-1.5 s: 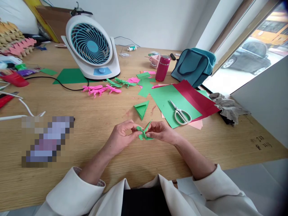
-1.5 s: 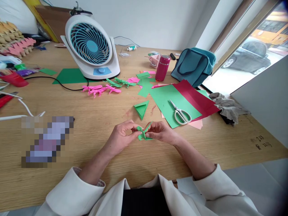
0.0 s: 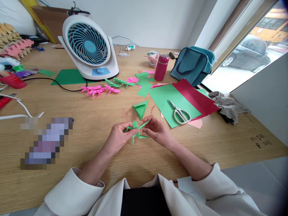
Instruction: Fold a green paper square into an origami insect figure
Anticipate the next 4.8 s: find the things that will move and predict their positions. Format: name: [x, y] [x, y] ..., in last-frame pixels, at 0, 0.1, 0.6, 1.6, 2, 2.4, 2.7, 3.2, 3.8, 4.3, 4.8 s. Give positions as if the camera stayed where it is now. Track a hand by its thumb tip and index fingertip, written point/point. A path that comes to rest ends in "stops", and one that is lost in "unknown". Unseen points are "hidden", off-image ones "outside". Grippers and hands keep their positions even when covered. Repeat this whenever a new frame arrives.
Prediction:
right hand: [141, 130]/[143, 124] [143, 128]/[143, 124] [143, 128]/[143, 127] [145, 127]/[145, 128] [143, 130]/[146, 132] [142, 132]/[145, 134] stops

